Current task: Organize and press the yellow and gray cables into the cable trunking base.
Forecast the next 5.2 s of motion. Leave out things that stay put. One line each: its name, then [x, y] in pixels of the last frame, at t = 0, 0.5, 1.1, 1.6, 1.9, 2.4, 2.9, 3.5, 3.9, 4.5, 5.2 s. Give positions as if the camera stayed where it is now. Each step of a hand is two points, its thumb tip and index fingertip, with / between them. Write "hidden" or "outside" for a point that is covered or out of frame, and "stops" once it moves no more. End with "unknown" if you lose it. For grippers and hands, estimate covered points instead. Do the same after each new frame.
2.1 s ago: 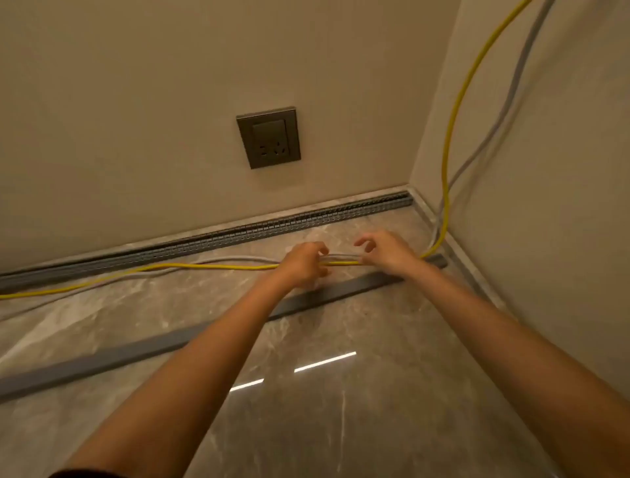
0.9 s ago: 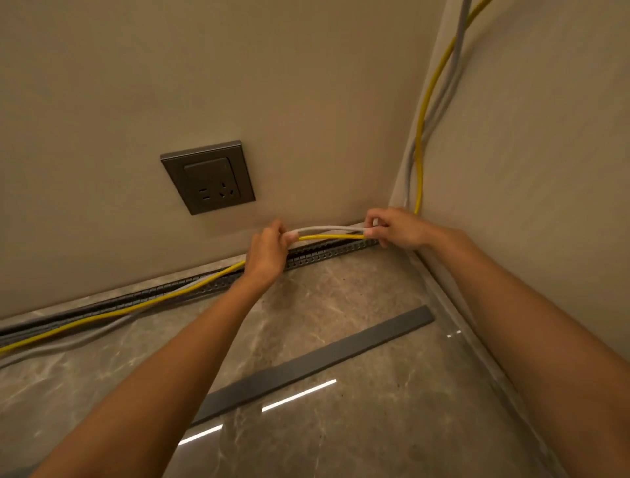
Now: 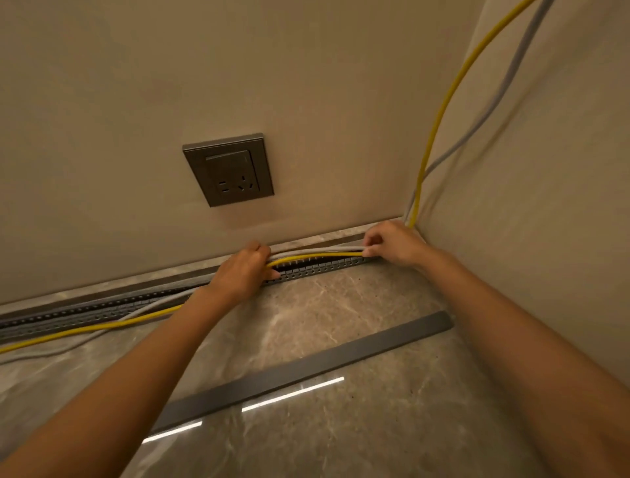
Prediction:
yellow and gray cables: [317, 253] [345, 261] [346, 254] [345, 258] [341, 259] [340, 262] [326, 265] [237, 284] [236, 279] [147, 300] [165, 297]
left hand: [278, 271]/[266, 258] [317, 260]/[306, 261] [312, 258]/[307, 252] [303, 276]/[306, 271] [303, 288]/[307, 273] [289, 301]/[295, 290] [287, 271]/[298, 258] [198, 295]/[205, 283] [191, 283]/[194, 280] [209, 287]/[215, 278] [219, 290]/[222, 284]
right hand: [361, 254]/[364, 250] [374, 254]/[372, 253] [380, 247]/[381, 247] [388, 246]/[389, 254] [385, 249]/[387, 249] [392, 246]/[387, 248] [369, 257]/[358, 240] [265, 273]/[260, 266] [273, 268]/[273, 268] [283, 290]/[273, 265] [284, 293]/[278, 281]

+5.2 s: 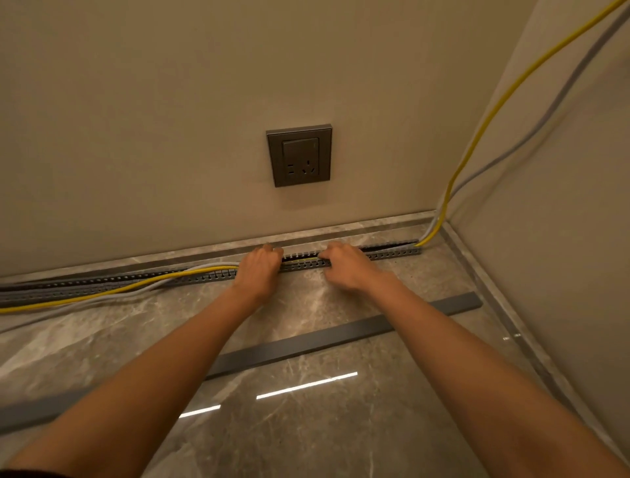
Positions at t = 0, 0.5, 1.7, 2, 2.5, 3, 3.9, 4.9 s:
yellow and gray cables: [224, 267] [254, 266] [199, 271] [210, 271] [212, 272] [144, 278] [115, 281] [122, 273]
left hand: [272, 264]/[273, 259] [215, 266]/[216, 262] [164, 274]/[169, 269] [186, 278]/[196, 263] [185, 275]/[193, 265] [182, 289]/[197, 272] [92, 283]/[95, 284] [100, 273]/[99, 270]
right hand: [330, 269]/[322, 260] [291, 265]/[283, 261] [230, 277]/[231, 267] [232, 272]/[231, 268] [232, 279]/[232, 269] [233, 280]/[233, 270] [140, 293]/[140, 273] [150, 282]/[145, 270]

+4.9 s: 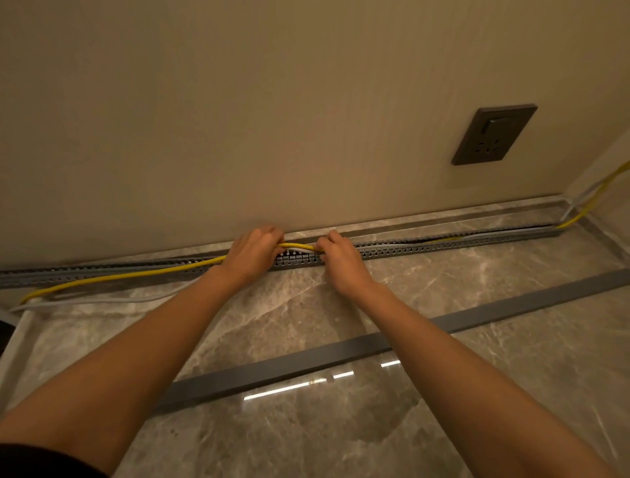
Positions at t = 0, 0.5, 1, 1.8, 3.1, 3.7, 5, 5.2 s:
yellow and gray cables: [298, 246] [300, 257] [299, 259] [216, 268] [305, 262] [255, 270] [135, 272] [136, 273]
left hand: [280, 245]/[275, 243] [261, 283]/[266, 271] [269, 263]/[276, 260] [191, 276]/[190, 263] [207, 285]/[212, 271] [211, 278]/[225, 269] [118, 274]/[111, 276] [112, 274]/[113, 270]
right hand: [327, 255]/[315, 244] [321, 262]/[317, 256] [329, 273]/[320, 253] [250, 264]/[239, 253] [256, 279]/[253, 268] [288, 269]/[290, 267] [157, 277]/[160, 270] [157, 280]/[160, 273]

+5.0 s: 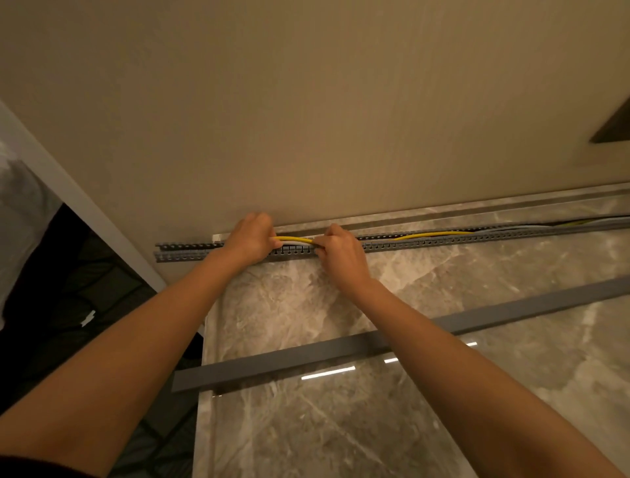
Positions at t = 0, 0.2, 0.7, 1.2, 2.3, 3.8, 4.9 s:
yellow and gray cables: [295, 239] [298, 240] [302, 248] [302, 249] [295, 244] [198, 251] [214, 249]
left hand: [281, 241]/[272, 243] [278, 241]/[277, 237] [274, 241]/[281, 243] [280, 245]/[283, 244] [154, 231]/[138, 238] [167, 254]/[155, 257] [199, 268]/[177, 251]
right hand: [320, 243]/[315, 239] [321, 246]/[316, 242] [319, 252]/[315, 247] [323, 251]/[319, 247] [226, 261]/[223, 240] [227, 245]/[221, 243] [230, 252]/[231, 250]

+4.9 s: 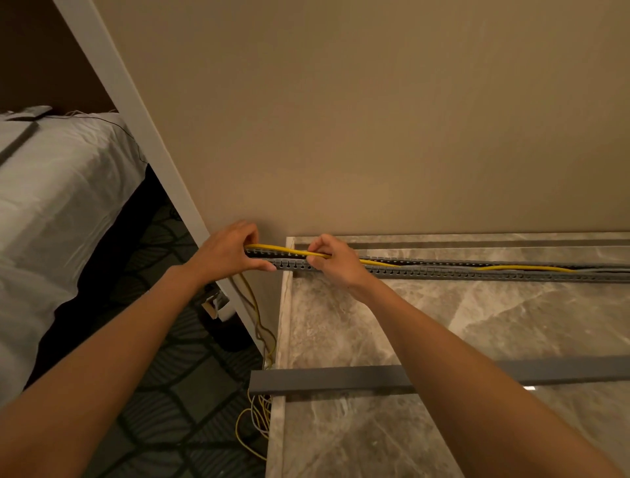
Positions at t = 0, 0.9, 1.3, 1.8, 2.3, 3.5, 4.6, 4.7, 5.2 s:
yellow and gray cables: [290, 251] [287, 253] [292, 256] [408, 266] [492, 270] [596, 272] outside outside outside
slotted gray trunking base: [502, 274] [502, 274] [502, 274] [502, 274] [502, 274] outside outside outside outside
left hand: [273, 268]/[255, 249] [268, 265]/[243, 249] [256, 282]/[248, 263] [288, 289]/[295, 274] [340, 266]/[341, 262] [535, 280]/[522, 270] outside outside outside
right hand: [306, 257]/[307, 255] [309, 256]/[307, 257] [320, 258]/[309, 250] [363, 271]/[351, 263] [399, 285]/[389, 259] [592, 300]/[578, 259] outside outside outside

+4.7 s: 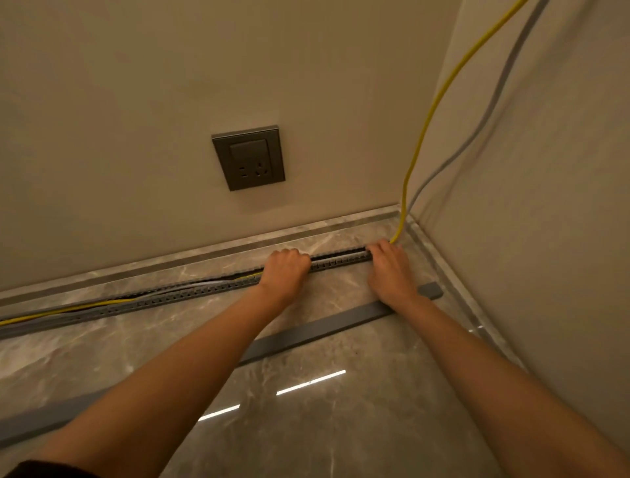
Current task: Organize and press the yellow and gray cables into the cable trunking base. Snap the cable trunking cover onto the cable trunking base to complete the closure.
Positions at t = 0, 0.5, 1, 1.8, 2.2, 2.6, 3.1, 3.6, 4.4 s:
yellow and gray cables: [207, 283] [220, 278] stops
slotted gray trunking base: [197, 290] [200, 288] [201, 287] [200, 283] [200, 283] [200, 283] [229, 276] [217, 284] [218, 285]
long gray trunking cover: [261, 348] [261, 348] [261, 348] [184, 341] [190, 300] [213, 291] [220, 286] [222, 294] [223, 296]
left hand: [300, 262]/[301, 258] [305, 255]/[307, 254] [306, 255]/[306, 250] [320, 307]/[309, 296] [298, 278]/[292, 266] [343, 264]/[342, 241] [341, 257]/[344, 248] [343, 259]/[348, 252] [352, 266]/[348, 257]
right hand: [375, 265]/[366, 246] [395, 264]/[395, 231] [399, 263]/[393, 236] [388, 283]/[385, 275] [377, 261]/[374, 251] [371, 258]/[373, 245] [373, 257]/[374, 244] [376, 265]/[371, 246] [382, 267]/[376, 252]

